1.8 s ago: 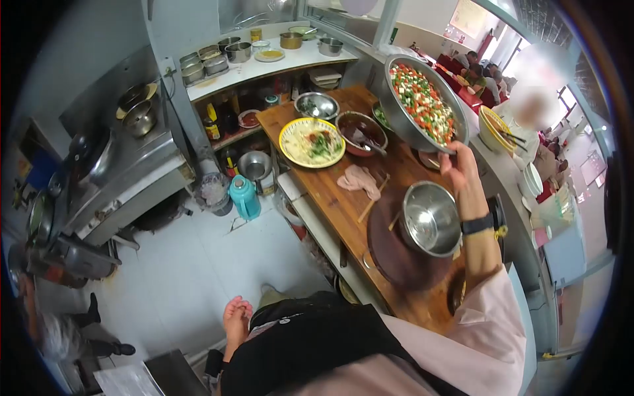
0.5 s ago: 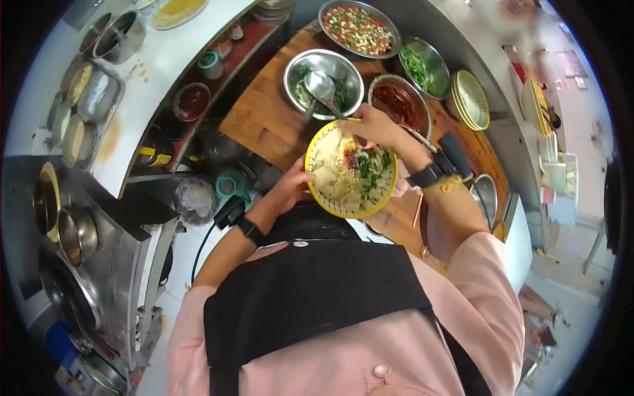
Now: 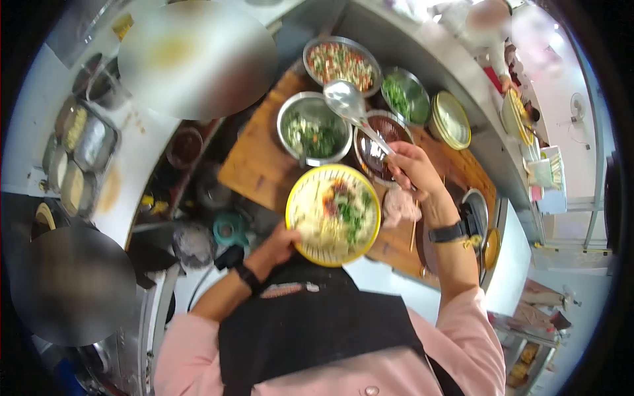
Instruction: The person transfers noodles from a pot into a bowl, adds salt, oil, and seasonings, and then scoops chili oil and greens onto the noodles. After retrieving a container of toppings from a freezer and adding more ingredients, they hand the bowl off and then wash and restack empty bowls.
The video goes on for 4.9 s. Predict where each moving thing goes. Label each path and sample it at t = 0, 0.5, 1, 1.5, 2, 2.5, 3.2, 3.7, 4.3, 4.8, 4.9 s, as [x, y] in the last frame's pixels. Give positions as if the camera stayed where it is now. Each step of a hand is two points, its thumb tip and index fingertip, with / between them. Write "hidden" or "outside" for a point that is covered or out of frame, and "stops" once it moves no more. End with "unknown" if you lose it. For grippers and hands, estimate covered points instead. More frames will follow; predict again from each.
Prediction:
yellow-rimmed bowl of noodles: [333, 215] [279, 196] [296, 140] [361, 72] [355, 93] [218, 202] [254, 178] [259, 175] [265, 178] stops
large steel serving spoon: [357, 117] [371, 63] [375, 81] [390, 67] [395, 49] [362, 80] stops
small steel spoon: [302, 154] [302, 154] [302, 154] [302, 154] [302, 154] [302, 154] [339, 130] [325, 132] [317, 130] [330, 143] [330, 147]
left hand: [300, 239]/[313, 215] [255, 256]/[250, 216] [252, 220]/[245, 177] [304, 123]/[303, 99] [312, 139]/[316, 108] [204, 266]/[197, 225] [232, 221]/[235, 193] [232, 218]/[239, 191] [236, 221]/[241, 193] stops
right hand: [391, 156]/[385, 154] [387, 83]/[385, 80] [394, 97]/[388, 94] [427, 102]/[417, 97] [434, 115]/[432, 96] [378, 89]/[378, 84] [350, 123]/[348, 126] [337, 139]/[334, 135] [330, 144]/[326, 138] [340, 150]/[337, 146] [339, 154]/[336, 150]

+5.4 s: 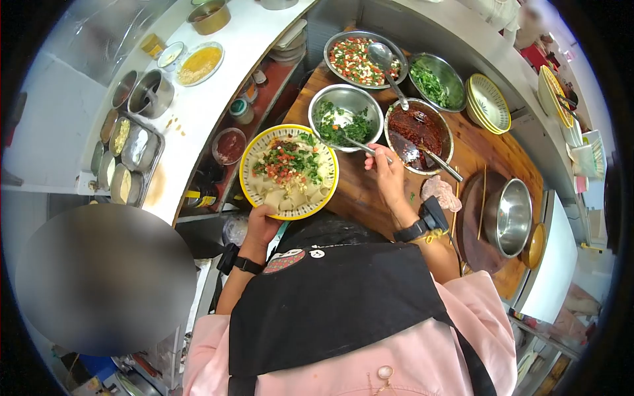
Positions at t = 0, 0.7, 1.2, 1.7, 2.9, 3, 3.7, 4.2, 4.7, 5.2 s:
yellow-rimmed bowl of noodles: [288, 172] [278, 174] [269, 177] [175, 310] [145, 325] [145, 325] [136, 326] [124, 326] [116, 331] [122, 335]
small steel spoon: [357, 144] [336, 142] [351, 129] [278, 181] hidden hidden hidden hidden hidden hidden
long-handled sauce ladle: hidden hidden hidden [115, 279] [116, 270] [118, 269] [114, 286] [103, 288] [111, 331] [97, 311]
left hand: [272, 210]/[277, 186] [268, 209]/[276, 182] [270, 217]/[278, 191] [222, 333]/[208, 307] [176, 344]/[169, 327] [176, 344]/[170, 327] [169, 343]/[161, 327] [156, 340]/[148, 323] [141, 332]/[132, 317] [151, 341]/[142, 323]
right hand: [377, 149]/[367, 149] [362, 155]/[355, 151] [370, 131]/[372, 125] [174, 235]/[172, 234] [132, 252]/[133, 247] [133, 254]/[136, 251] [130, 266]/[132, 269] [122, 271]/[124, 272] [136, 309]/[128, 308] [116, 289]/[118, 293]

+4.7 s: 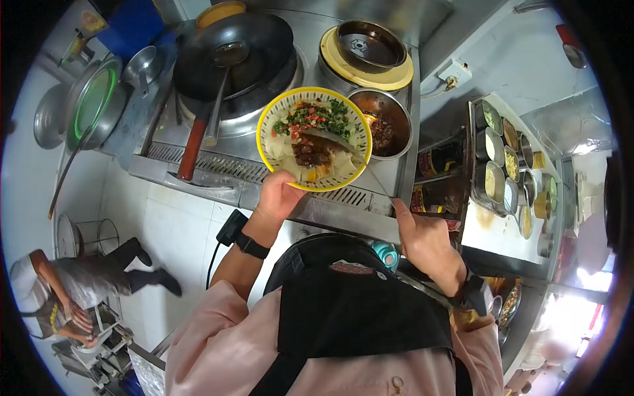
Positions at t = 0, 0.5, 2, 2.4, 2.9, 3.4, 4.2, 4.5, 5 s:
yellow-rimmed bowl of noodles: [314, 139] [307, 155] [522, 369] [526, 369] [523, 390] [523, 390] hidden hidden hidden
long-handled sauce ladle: [354, 153] [389, 120] hidden hidden hidden hidden hidden hidden hidden
left hand: [294, 177]/[304, 149] [278, 197]/[291, 165] [521, 370]/[522, 365] [515, 385]/[513, 378] outside outside outside outside outside
right hand: [408, 227]/[399, 203] [426, 182]/[413, 178] outside outside outside outside outside outside outside

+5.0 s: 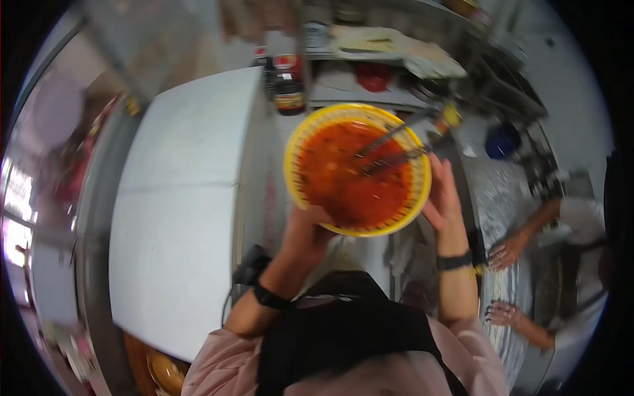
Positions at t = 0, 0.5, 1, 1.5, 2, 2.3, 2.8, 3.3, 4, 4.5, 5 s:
yellow-rimmed patterned bowl: [357, 169] [401, 78] [431, 56] [483, 66] [511, 74] [518, 76] [528, 83] [535, 93] [536, 109] [537, 118] [539, 132]
yellow-rimmed patterned bowl: hidden hidden hidden hidden hidden hidden hidden hidden hidden [525, 112] [521, 125]
bunch of black chopsticks: [394, 149] [428, 88] [462, 55] [512, 71] [535, 86] [539, 93] [526, 90] stops
left hand: [328, 216]/[334, 187] [373, 92]/[379, 84] [407, 55]/[416, 57] [466, 62]/[472, 65] [500, 70]/[500, 71] [510, 74]/[509, 74] [526, 85]/[522, 84] [531, 92]/[528, 94] [531, 104]/[529, 106] [530, 110]/[528, 113] [519, 118]/[519, 120]
right hand: [441, 159]/[418, 147] [442, 71]/[431, 68] [476, 52]/[473, 54] [525, 76]/[522, 76] [545, 92]/[543, 91] [547, 96]/[545, 95] [536, 92]/[533, 93] [542, 102]/[540, 100] [542, 122]/[541, 123] [544, 129]/[543, 128] [546, 141]/[546, 141]

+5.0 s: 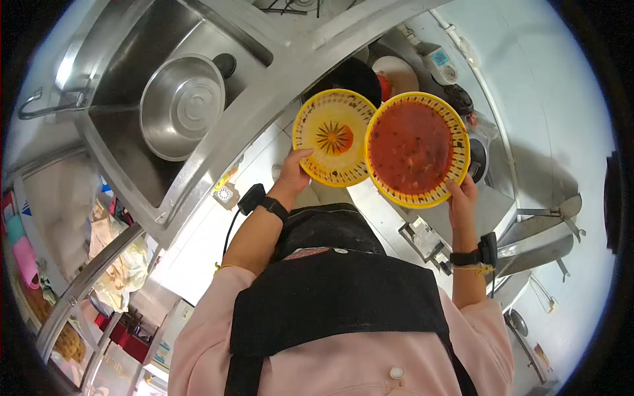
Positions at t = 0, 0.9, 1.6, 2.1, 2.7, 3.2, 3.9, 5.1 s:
yellow-rimmed patterned bowl: [417, 149] [381, 107] [390, 85] [410, 103] [246, 204] [140, 355] hidden hidden
yellow-rimmed patterned bowl: [335, 138] [299, 171] [301, 161] [313, 158] [233, 248] [196, 355] hidden [51, 349]
light green cloth: [50, 284] [50, 284] [50, 284] [50, 284] [50, 284] [50, 284] [50, 284] [96, 365]
left hand: [308, 149]/[317, 141] [281, 194]/[279, 178] [277, 188]/[278, 171] [266, 190]/[277, 171] [183, 306]/[194, 273] outside/[154, 388] unknown
right hand: [449, 180]/[449, 169] [398, 106]/[401, 106] [418, 87]/[417, 83] [457, 157]/[456, 144] [345, 242]/[334, 220] outside/[135, 381] [96, 378]/[93, 370] outside/[98, 394]

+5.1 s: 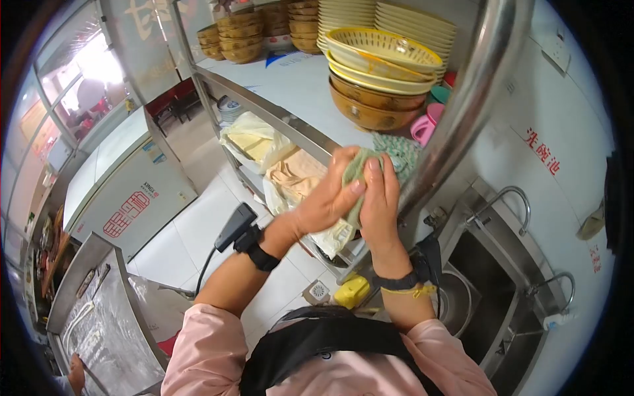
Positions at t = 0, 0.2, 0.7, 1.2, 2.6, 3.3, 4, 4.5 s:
light green cloth: [359, 178] [355, 174] [375, 148] [358, 138] [358, 138] [358, 138] hidden hidden
pair of stacked yellow-rimmed bowls: outside outside outside outside outside outside [158, 109] [134, 118]
left hand: [360, 182]/[368, 161] [351, 203]/[349, 154] [238, 218]/[249, 201] [215, 174]/[227, 164] unknown
right hand: [374, 160]/[361, 162] [364, 152]/[350, 150] [373, 148]/[383, 137] [290, 6]/[296, 8] outside [239, 0]/outside [171, 81]/[167, 83] [149, 108]/[145, 103]

